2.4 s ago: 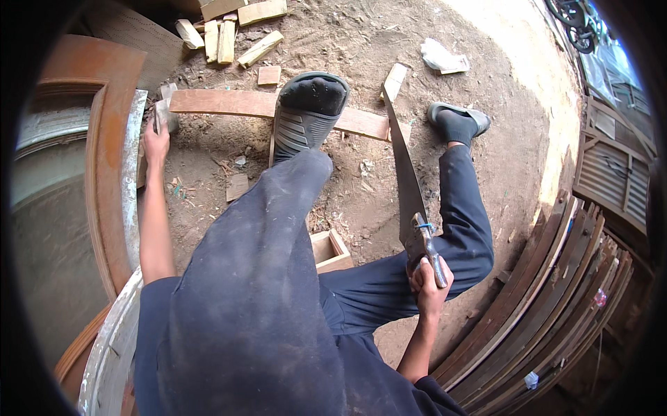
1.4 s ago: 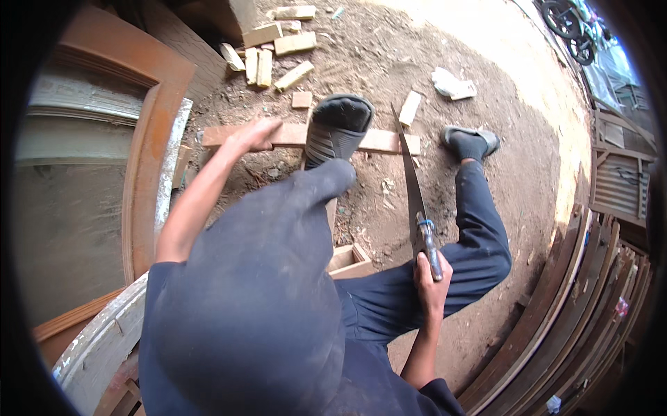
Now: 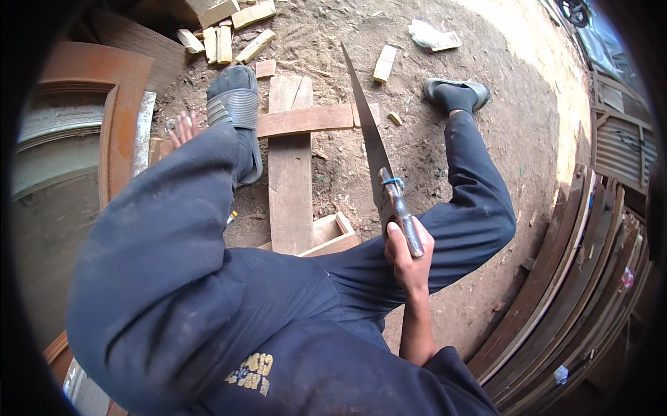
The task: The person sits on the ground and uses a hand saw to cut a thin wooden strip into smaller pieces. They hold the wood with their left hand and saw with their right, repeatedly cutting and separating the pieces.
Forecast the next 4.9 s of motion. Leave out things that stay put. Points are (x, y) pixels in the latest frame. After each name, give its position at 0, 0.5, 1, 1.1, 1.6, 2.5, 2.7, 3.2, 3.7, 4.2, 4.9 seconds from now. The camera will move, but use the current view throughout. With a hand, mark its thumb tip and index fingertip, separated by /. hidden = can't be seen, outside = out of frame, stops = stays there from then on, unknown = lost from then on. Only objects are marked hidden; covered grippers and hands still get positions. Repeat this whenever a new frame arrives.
hand saw: (380, 172) (375, 175) (378, 179) (379, 184) (376, 196) (380, 183) (377, 177) (386, 191) (385, 180) (380, 181) (394, 158)
left hand: (222, 140)/(223, 117) (187, 126)/(193, 96) (334, 142)/(329, 97) (335, 132)/(333, 98) (336, 126)/(337, 104) (337, 122)/(337, 97) (336, 124)/(336, 99) (337, 119)/(335, 96) (337, 115)/(333, 95) (284, 55)/(282, 28) (241, 100)/(227, 118)
right hand: (393, 228)/(396, 239) (381, 226)/(385, 237) (380, 230)/(384, 242) (382, 237)/(387, 248) (379, 250)/(383, 263) (382, 239)/(386, 250) (380, 228)/(384, 241) (391, 242)/(393, 256) (392, 231)/(396, 245) (384, 230)/(389, 245) (402, 221)/(401, 234)

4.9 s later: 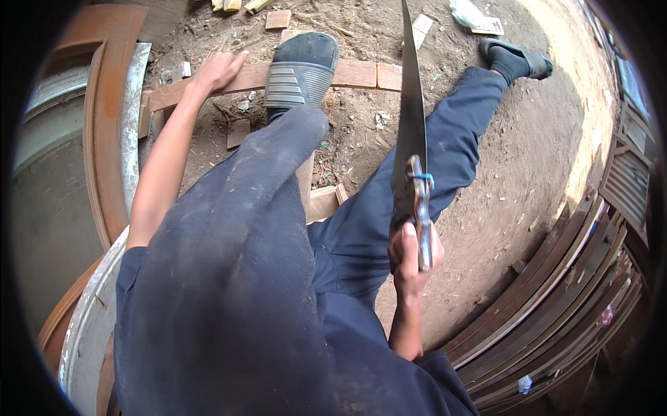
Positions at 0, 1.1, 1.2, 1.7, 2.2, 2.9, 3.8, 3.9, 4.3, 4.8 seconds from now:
hand saw: (413, 151) (386, 124) (384, 122) (383, 92) (378, 90) (378, 102) (376, 95) (377, 103) (378, 114) (377, 101)
long reddish wooden strip: (265, 75) (291, 60) stops
left hand: (247, 54)/(230, 72) (270, 42)/(257, 48) (266, 41)/(255, 48) (260, 56)/(259, 47) (273, 33)/(269, 22) (351, 72)/(347, 50) (364, 54)/(347, 46) (364, 56)/(347, 47) (362, 55)/(342, 49) (364, 52)/(347, 45)
right hand: (408, 225)/(404, 237) (381, 188)/(381, 200) (377, 187)/(377, 198) (378, 149)/(377, 158) (372, 145)/(375, 153) (371, 158)/(372, 169) (372, 154)/(373, 165) (371, 162)/(371, 171) (372, 169)/(373, 182) (370, 156)/(372, 169)

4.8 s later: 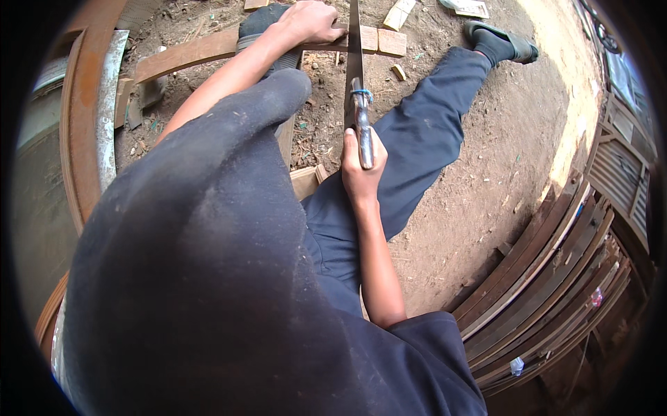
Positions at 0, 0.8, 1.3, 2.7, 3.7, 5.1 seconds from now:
right hand: (349, 131)/(351, 146) (346, 128)/(348, 138) (344, 142)/(344, 151) (341, 120)/(340, 133) (333, 119)/(332, 133) (346, 139)/(345, 147)

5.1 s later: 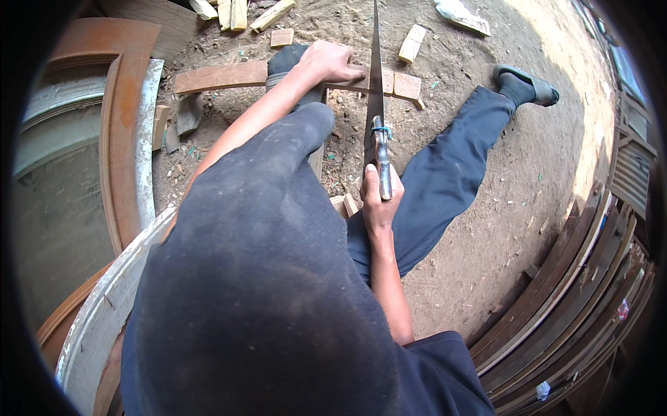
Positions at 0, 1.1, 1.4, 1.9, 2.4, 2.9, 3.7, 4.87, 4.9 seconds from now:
hand saw: (377, 109) (369, 121) (371, 123) (376, 115) (375, 113) (374, 112) (373, 115) (372, 123) (373, 124)
left hand: (362, 75)/(342, 63) (365, 73)/(344, 62) (365, 73)/(343, 63) (368, 74)/(342, 60) (365, 73)/(341, 54) (363, 70)/(343, 55) (364, 68)/(343, 58) (347, 94)/(348, 67) (347, 92)/(348, 67)
right hand: (369, 169)/(368, 176) (358, 177)/(359, 187) (360, 179)/(362, 189) (361, 164)/(362, 173) (363, 166)/(365, 175) (365, 166)/(365, 176) (362, 167)/(361, 176) (362, 175)/(361, 182) (362, 175)/(361, 183)

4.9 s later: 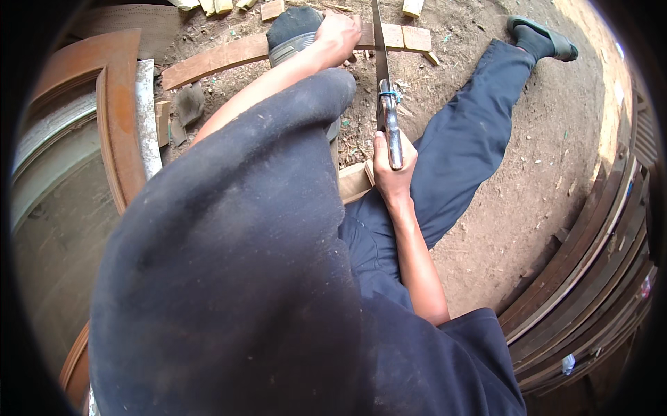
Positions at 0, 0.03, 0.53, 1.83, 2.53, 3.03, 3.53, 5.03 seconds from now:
hand saw: (384, 79) (384, 80) (383, 67) (385, 77) (386, 51) (386, 47) (385, 52) (390, 75)
left hand: (352, 53)/(348, 25) (352, 51)/(349, 26) (345, 37)/(349, 19) stops
right hand: (379, 136)/(380, 144) (379, 136)/(380, 144) (381, 122)/(381, 130) (384, 133)/(384, 145) (385, 105)/(387, 116) (385, 100)/(386, 110) (385, 103)/(387, 117) (388, 131)/(390, 142)

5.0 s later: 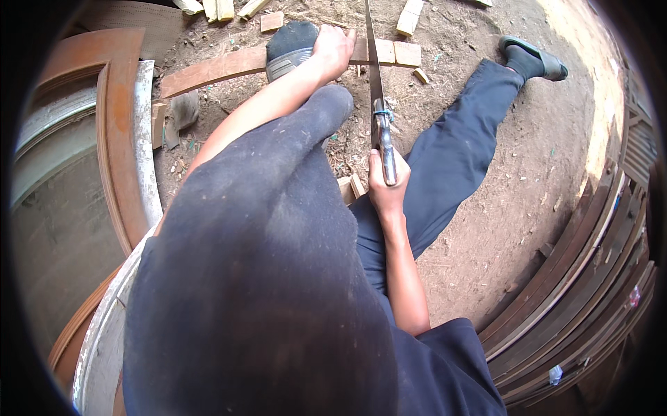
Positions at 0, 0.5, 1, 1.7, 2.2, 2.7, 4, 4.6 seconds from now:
hand saw: (377, 96) (376, 92) (373, 82) (379, 95) (376, 78) (376, 73) (376, 89) (375, 79)
right hand: (373, 150)/(374, 160) (374, 147)/(375, 156) (373, 135)/(375, 144) (378, 151)/(378, 158) (375, 130)/(377, 140) (375, 124)/(376, 133) (375, 142)/(376, 150) (373, 132)/(375, 140)

